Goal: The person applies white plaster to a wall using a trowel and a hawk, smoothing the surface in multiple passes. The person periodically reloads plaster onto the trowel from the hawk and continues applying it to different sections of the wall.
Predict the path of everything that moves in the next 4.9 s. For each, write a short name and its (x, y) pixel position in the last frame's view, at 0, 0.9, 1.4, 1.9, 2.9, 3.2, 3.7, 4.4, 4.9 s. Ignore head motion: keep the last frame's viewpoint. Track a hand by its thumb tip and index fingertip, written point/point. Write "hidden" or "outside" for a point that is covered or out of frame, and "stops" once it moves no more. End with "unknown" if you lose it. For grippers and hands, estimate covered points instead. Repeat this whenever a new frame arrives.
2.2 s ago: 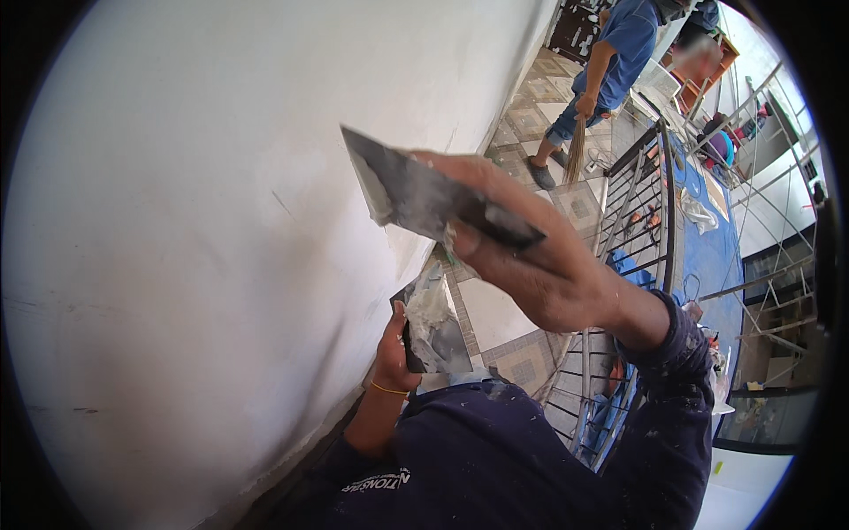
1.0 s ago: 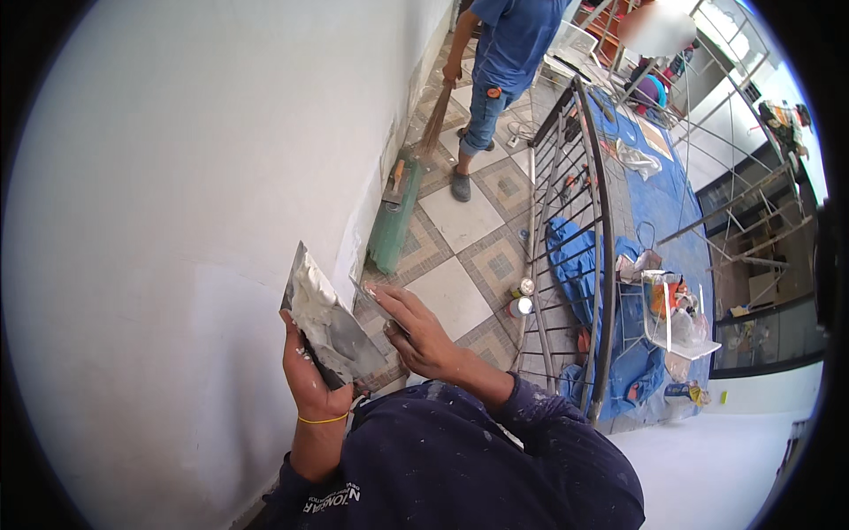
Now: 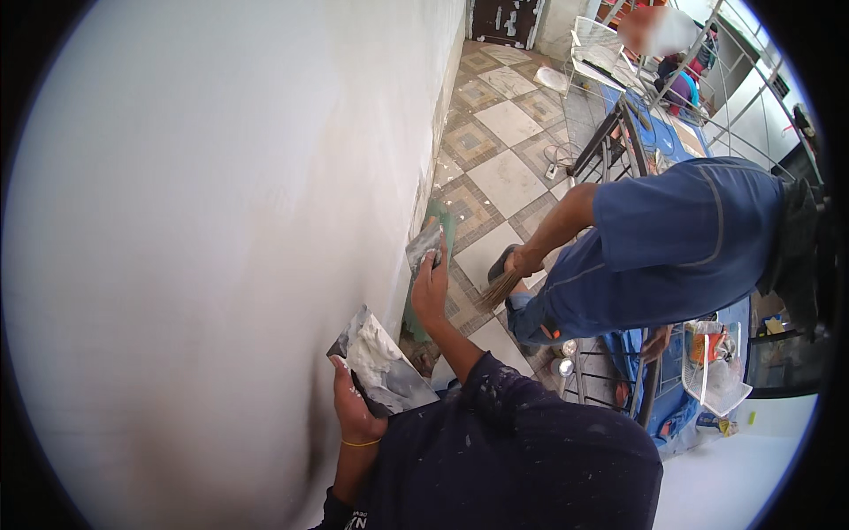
small metal plaster scraper: (424, 246) (600, 135) (686, 150) (705, 150) (632, 167) (632, 135) (637, 137) (642, 125) (645, 121)
wide metal plaster blade (hawk): (378, 363) (505, 118) (648, 134) (688, 150) (671, 151) (679, 154) (667, 122) (661, 109) (647, 95)
left hand: (334, 358)/(365, 340) (500, 98)/(497, 106) (639, 116)/(648, 129) (685, 131)/(693, 150) (691, 154)/(682, 167) (695, 152)/(683, 158) (675, 117)/(661, 120) (667, 102)/(654, 110) (652, 88)/(643, 97)
right hand: (429, 256)/(439, 239) (604, 144)/(609, 141) (678, 153)/(692, 159) (690, 145)/(706, 148) (638, 166)/(634, 182) (633, 130)/(636, 147) (644, 137)/(647, 157) (649, 123)/(660, 145) (650, 116)/(660, 140)

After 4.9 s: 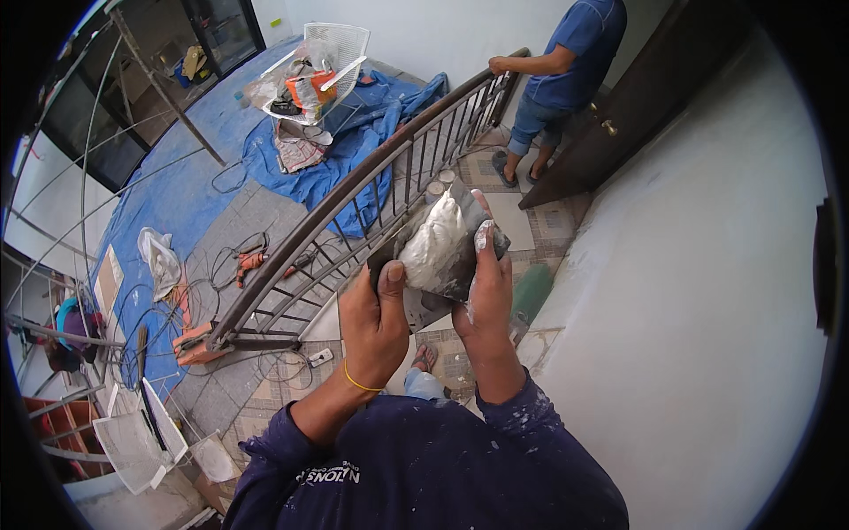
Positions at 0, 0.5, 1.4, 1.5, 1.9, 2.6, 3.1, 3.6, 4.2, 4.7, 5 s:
small metal plaster scraper: (459, 244) (300, 341) (276, 396) (283, 388) (316, 400) (519, 270) (571, 221) (629, 172) (621, 157) (610, 184) (638, 189)
wide metal plaster blade (hawk): (411, 272) (290, 402) (245, 415) (245, 416) (263, 360) (419, 263) (469, 151) (514, 102) (596, 105) (635, 96) (657, 105)
dark brown door with brass knob: (643, 106) (643, 106) (643, 106) (643, 106) (643, 106) (643, 106) (643, 106) (643, 106) (652, 59) (644, 58) (677, 79)
left hand: (390, 273)/(397, 284) (265, 393)/(282, 390) (208, 400)/(234, 387) (207, 399)/(233, 385) (222, 355)/(248, 333) (383, 239)/(413, 234) (452, 123)/(469, 131) (508, 79)/(518, 91) (599, 87)/(603, 103) (638, 84)/(643, 99) (662, 92)/(662, 106)
right hand: (484, 229)/(468, 203) (304, 348)/(312, 311) (296, 413)/(257, 415) (302, 407)/(264, 405) (330, 441)/(340, 394) (538, 274)/(533, 250) (587, 225)/(577, 221) (630, 169)/(634, 177) (621, 152)/(626, 159) (610, 182)/(606, 183) (637, 187)/(637, 191)

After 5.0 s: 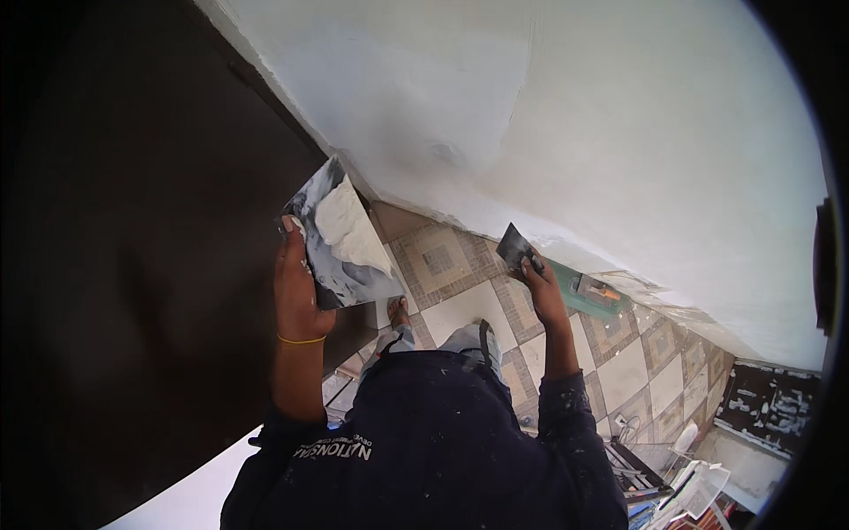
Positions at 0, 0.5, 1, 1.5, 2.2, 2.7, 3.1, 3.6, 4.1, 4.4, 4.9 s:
small metal plaster scraper: (517, 250) (382, 180) (444, 215) (458, 205) (467, 171) (492, 77) (397, 104) (448, 169) (374, 165) (413, 181) (437, 192)
wide metal plaster blade (hawk): (337, 238) (304, 121) (276, 185) (264, 179) (257, 157) (237, 137) (321, 135) (319, 133) (287, 86) (250, 110) (261, 138)
left hand: (284, 225)/(319, 211) (253, 119)/(274, 112) (236, 198)/(268, 165) (250, 174)/(270, 162) (243, 156)/(263, 143) (223, 140)/(243, 123) (293, 114)/(324, 115) (288, 77)/(338, 88) (237, 75)/(266, 59) (230, 99)/(245, 92) (250, 128)/(267, 127)
right hand: (523, 259)/(515, 248) (408, 241)/(347, 189) (450, 219)/(448, 211) (462, 210)/(462, 205) (470, 169)/(476, 174) (467, 63)/(505, 90) (383, 128)/(407, 82) (443, 243)/(380, 161) (374, 226)/(333, 178) (414, 189)/(416, 175) (439, 197)/(441, 193)

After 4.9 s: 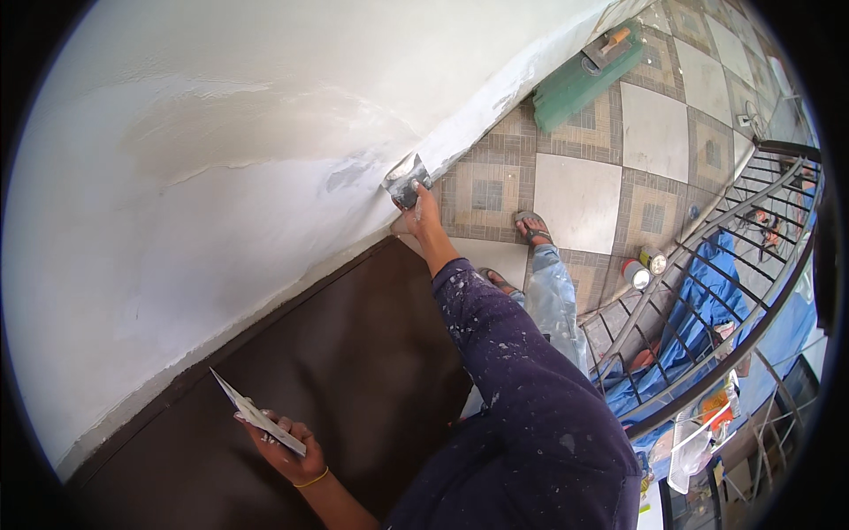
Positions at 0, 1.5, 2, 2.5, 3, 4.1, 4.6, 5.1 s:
small metal plaster scraper: (407, 182) (49, 263) outside outside (431, 199) (323, 105) hidden (297, 362)
wide metal plaster blade (hawk): (253, 415) (202, 492) (258, 465) (181, 525) (280, 398) (319, 367) (294, 380) (258, 398)
left hand: (240, 424)/(244, 404) (200, 498)/(185, 480) (204, 459)/(214, 427) outside/(173, 496) (275, 413)/(264, 399) (298, 371)/(314, 354) (279, 366)/(293, 351) (239, 385)/(247, 354)
right hand: (414, 182)/(411, 175) (73, 301)/(42, 230) (383, 515)/outside outside (437, 199)/(428, 190) (294, 124)/(335, 96) unknown

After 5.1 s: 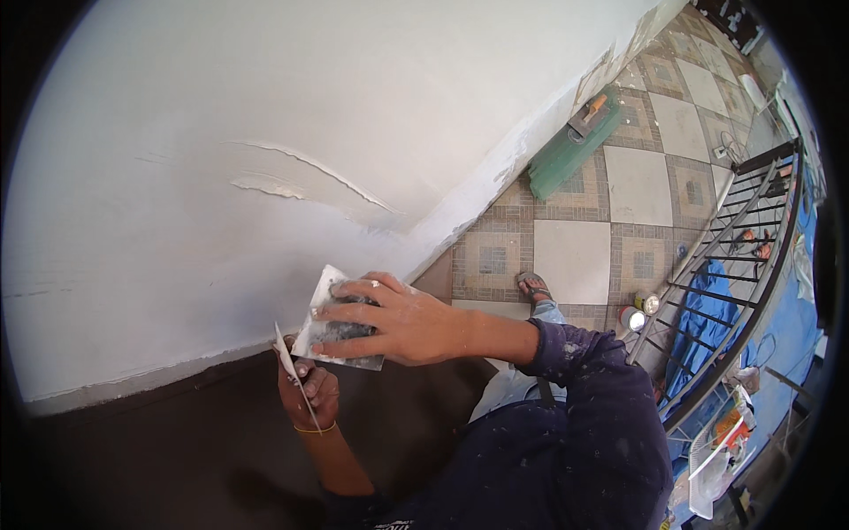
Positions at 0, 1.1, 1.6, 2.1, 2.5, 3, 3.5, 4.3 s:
small metal plaster scraper: (340, 319) (436, 167) (310, 83) (168, 199) (422, 247) (468, 207) (456, 166) (195, 30)
wide metal plaster blade (hawk): (292, 367) (401, 338) (411, 319) (413, 269) (364, 308) (340, 387) (362, 358) (385, 325)
left hand: (279, 353)/(292, 328) (375, 336)/(388, 322) (382, 317)/(399, 297) (380, 263)/(403, 242) (331, 299)/(350, 282) (325, 383)/(326, 367) (336, 360)/(341, 343) (357, 326)/(370, 300)
right hand: (381, 341)/(337, 350) (439, 160)/(432, 153) (301, 59)/(304, 57) (209, 229)/(150, 190) (457, 280)/(403, 289) (471, 201)/(467, 199) (459, 160)/(450, 157) (177, 7)/(185, 16)

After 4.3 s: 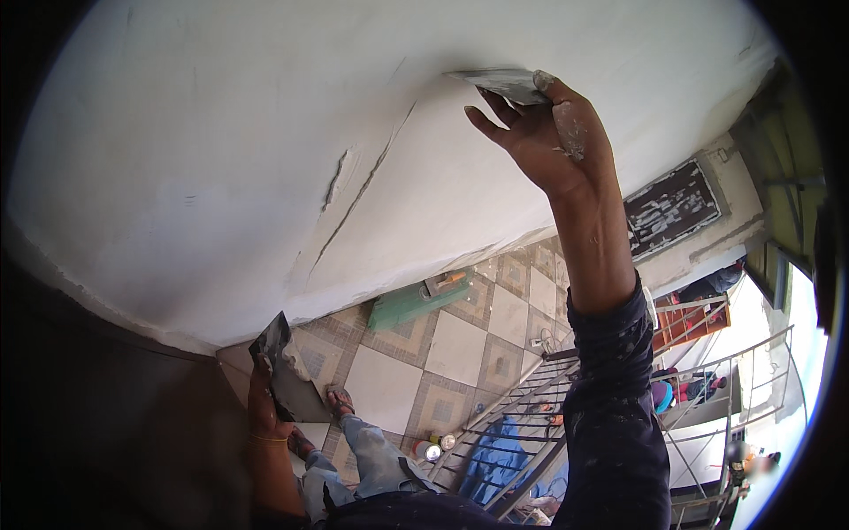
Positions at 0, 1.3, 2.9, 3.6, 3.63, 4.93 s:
small metal plaster scraper: (504, 86) (327, 290) (358, 348) (304, 305) (305, 304) (441, 152)
wide metal plaster blade (hawk): (285, 370) (229, 416) (305, 361) (220, 439) (220, 436) (271, 367)
left hand: (257, 358)/(274, 338) (200, 414)/(211, 397) (265, 347)/(295, 332) (192, 437)/(202, 422) (193, 435)/(203, 423) (237, 361)/(254, 338)
right hand: (536, 84)/(511, 73) (331, 289)/(324, 282) (371, 384)/(342, 379) (309, 305)/(302, 300) (311, 302)/(304, 296) (470, 182)/(441, 131)

